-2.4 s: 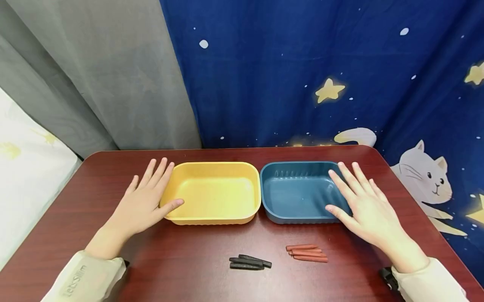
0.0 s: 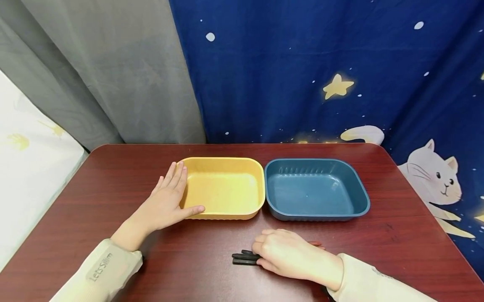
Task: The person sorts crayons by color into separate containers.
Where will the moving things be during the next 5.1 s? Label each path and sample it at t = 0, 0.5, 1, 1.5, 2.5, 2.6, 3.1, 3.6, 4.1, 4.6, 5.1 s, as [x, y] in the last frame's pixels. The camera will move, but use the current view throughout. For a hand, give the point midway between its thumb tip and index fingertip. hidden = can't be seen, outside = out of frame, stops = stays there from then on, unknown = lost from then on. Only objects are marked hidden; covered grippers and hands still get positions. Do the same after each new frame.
black crayon: [247, 257] [245, 256] [236, 237] [226, 207] [223, 204] [223, 204] [226, 208] [231, 210] [237, 212] stops
right hand: [255, 262] [253, 260] [242, 240] [231, 212] [225, 206] [224, 206] [226, 203] [235, 197] [249, 219] [250, 250] [253, 258]

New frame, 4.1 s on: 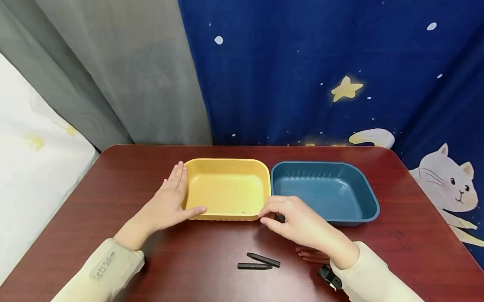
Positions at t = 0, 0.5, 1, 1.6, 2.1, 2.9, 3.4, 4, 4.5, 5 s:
black crayon: [263, 259] [263, 259] [258, 258] [256, 250] [244, 242] [235, 211] [230, 205] [231, 209] [234, 212] [236, 210]
right hand: [254, 221] [255, 253] [258, 261] [254, 253] [245, 244] [234, 215] [230, 207] [230, 209] [227, 207] [241, 199]

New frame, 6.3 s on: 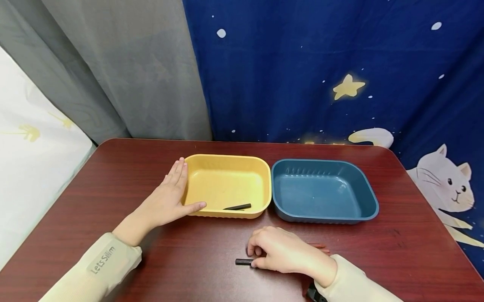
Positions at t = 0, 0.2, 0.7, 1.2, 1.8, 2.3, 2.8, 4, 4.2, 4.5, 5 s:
black crayon: [250, 262] [250, 263] [248, 264] [245, 261] [236, 248] [230, 231] [239, 202] [229, 204] [230, 205] [235, 205] [235, 205]
right hand: [248, 265] [250, 269] [250, 267] [247, 262] [238, 250] [231, 234] [235, 205] [229, 204] [230, 205] [232, 200] [262, 191]

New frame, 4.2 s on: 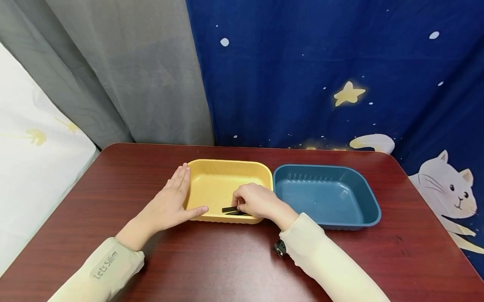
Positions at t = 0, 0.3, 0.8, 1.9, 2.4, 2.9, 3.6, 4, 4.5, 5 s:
right hand: [232, 209] [234, 204] [264, 195] [356, 190] [354, 197] stops

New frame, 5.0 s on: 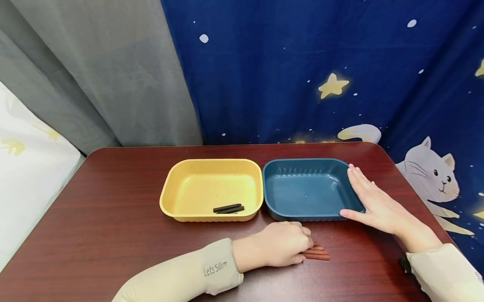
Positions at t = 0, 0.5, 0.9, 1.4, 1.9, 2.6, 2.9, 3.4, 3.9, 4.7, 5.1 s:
red-brown crayon: [316, 248] [313, 249] [320, 248] [318, 220] [308, 201] [304, 207] [302, 209] stops
left hand: [300, 258] [294, 251] [303, 251] [303, 222] [297, 205] [296, 208] [292, 208] [299, 204] [301, 223] [297, 251] [298, 251]

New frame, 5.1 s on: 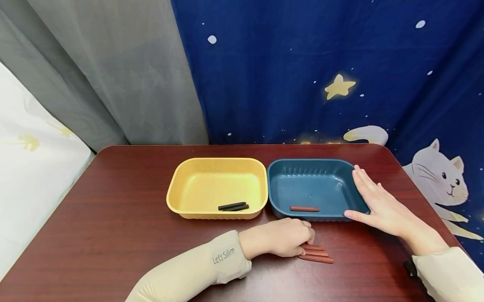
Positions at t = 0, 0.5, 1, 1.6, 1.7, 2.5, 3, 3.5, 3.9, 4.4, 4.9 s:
red-brown crayon: [312, 247] [312, 247] [317, 245] [313, 209] [311, 203] [306, 204] [300, 196] stops
left hand: [301, 251] [300, 247] [307, 244] [304, 210] [303, 205] [298, 202] [303, 200] [316, 221] [317, 241] [314, 250] [310, 254]

